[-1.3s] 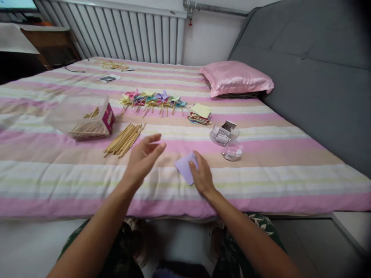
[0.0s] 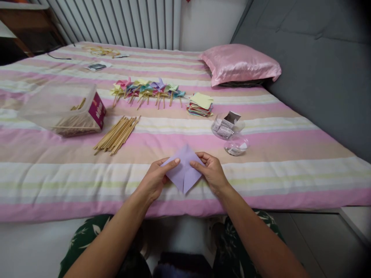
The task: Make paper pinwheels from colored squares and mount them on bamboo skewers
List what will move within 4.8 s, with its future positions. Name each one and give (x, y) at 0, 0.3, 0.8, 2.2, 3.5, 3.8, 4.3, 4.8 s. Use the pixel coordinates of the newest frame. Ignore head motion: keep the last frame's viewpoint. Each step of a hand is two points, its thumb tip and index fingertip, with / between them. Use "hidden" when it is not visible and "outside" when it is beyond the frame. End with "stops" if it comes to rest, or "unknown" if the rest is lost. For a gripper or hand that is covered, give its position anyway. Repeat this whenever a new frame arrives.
left hand: (180, 159)/(183, 161) (180, 162)/(183, 165) (181, 162)/(181, 163) (176, 160)/(176, 162) (181, 163)/(182, 166) stops
right hand: (191, 162)/(191, 158) (189, 164)/(188, 159) (196, 156)/(195, 146) (187, 177)/(183, 174) (186, 169)/(190, 171) (186, 168)/(191, 172) (186, 169)/(192, 172) (185, 170)/(193, 153)

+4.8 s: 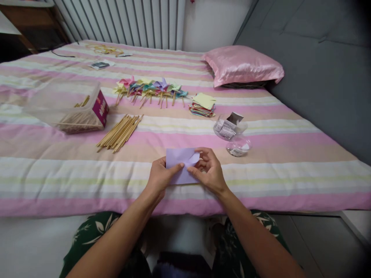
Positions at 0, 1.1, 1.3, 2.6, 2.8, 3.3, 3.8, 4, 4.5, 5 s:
purple paper square: (183, 165) (190, 172) (191, 175) (189, 174) (189, 174) (174, 159) (178, 161) (179, 162) (181, 164) (183, 165)
left hand: (185, 163)/(182, 162) (182, 157)/(183, 166) (186, 165)/(186, 173) (189, 174)/(187, 174) (188, 173)/(187, 175) (174, 156)/(172, 156) (177, 159)/(177, 158) (179, 161)/(178, 160) (182, 162)/(182, 164) (185, 164)/(184, 165)
right hand: (188, 168)/(196, 152) (193, 168)/(190, 167) (192, 172)/(188, 169) (190, 169)/(188, 168) (190, 168)/(189, 169) (198, 162)/(199, 151) (190, 172)/(185, 169) (189, 173)/(186, 170) (189, 171)/(189, 171) (190, 167)/(192, 171)

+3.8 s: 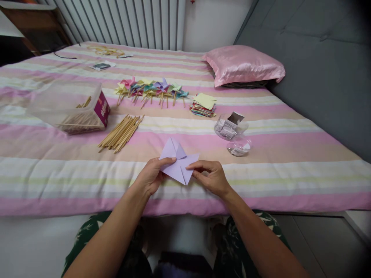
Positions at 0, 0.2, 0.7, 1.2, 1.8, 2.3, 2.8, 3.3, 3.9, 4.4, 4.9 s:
purple paper square: (179, 161) (180, 162) (181, 164) (184, 165) (185, 165) (186, 165) (187, 166) (185, 162) (189, 164) (189, 170) (189, 173)
left hand: (177, 159)/(177, 158) (180, 161)/(179, 160) (183, 162)/(183, 164) (185, 164)/(185, 165) (188, 164)/(186, 166) (190, 165)/(189, 166) (190, 165)/(189, 166) (185, 162)/(185, 162) (191, 164)/(189, 164) (191, 168)/(191, 170) (190, 171)/(190, 169)
right hand: (191, 172)/(186, 169) (189, 173)/(187, 170) (190, 171)/(190, 171) (191, 167)/(193, 171) (191, 166)/(194, 171) (191, 166)/(196, 171) (190, 167)/(196, 171) (194, 165)/(201, 150) (192, 166)/(194, 165) (191, 168)/(194, 170) (189, 171)/(194, 172)

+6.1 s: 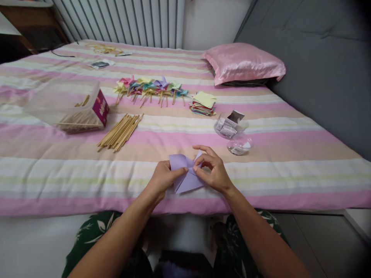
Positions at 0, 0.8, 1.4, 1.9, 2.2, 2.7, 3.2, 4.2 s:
purple paper square: (188, 171) (188, 171) (186, 166) (190, 168) (192, 167) (189, 169) (176, 158) (180, 162)
left hand: (189, 169)/(189, 168) (189, 170)/(191, 168) (188, 164)/(187, 164) (192, 167)/(190, 166) (192, 169)/(190, 169) (192, 167)/(189, 164) (177, 155)/(173, 152) (182, 159)/(179, 157)
right hand: (194, 168)/(195, 168) (194, 171)/(196, 172) (190, 167)/(194, 152) (192, 165)/(193, 166) (194, 165)/(193, 164) (190, 168)/(190, 170) (202, 158)/(203, 148) (188, 170)/(188, 170)

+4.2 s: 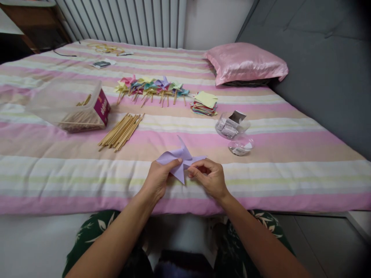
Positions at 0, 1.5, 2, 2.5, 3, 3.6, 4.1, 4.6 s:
purple paper square: (181, 161) (186, 162) (185, 161) (192, 164) (192, 166) (189, 173) (189, 173) (184, 167)
left hand: (183, 159)/(180, 157) (188, 162)/(186, 159) (185, 161)/(183, 158) (193, 164)/(191, 160) (186, 159)/(189, 165) (192, 173)/(191, 174) (191, 171)/(189, 173) (185, 164)/(180, 168)
right hand: (189, 170)/(189, 170) (191, 165)/(193, 168) (190, 168)/(202, 151) (194, 164)/(197, 169) (196, 166)/(199, 169) (190, 172)/(195, 175) (191, 171)/(191, 171) (196, 163)/(197, 156)

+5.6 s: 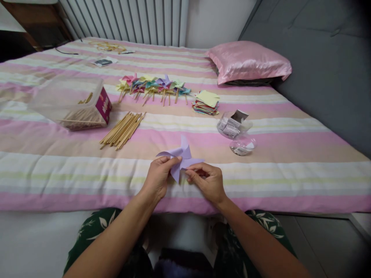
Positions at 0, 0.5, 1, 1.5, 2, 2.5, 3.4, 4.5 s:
purple paper square: (181, 160) (186, 159) (188, 159) (189, 159) (178, 156) stops
left hand: (184, 158)/(178, 163) (187, 160)/(184, 164) (189, 161)/(186, 164) (190, 163)/(187, 165) (177, 157)/(175, 162) stops
right hand: (187, 172)/(187, 171) (191, 166)/(192, 170) (191, 166)/(191, 169) (190, 166)/(190, 169) (229, 146)/(236, 136) (234, 152)/(236, 150) (236, 153)/(236, 152) (233, 149)/(235, 152)

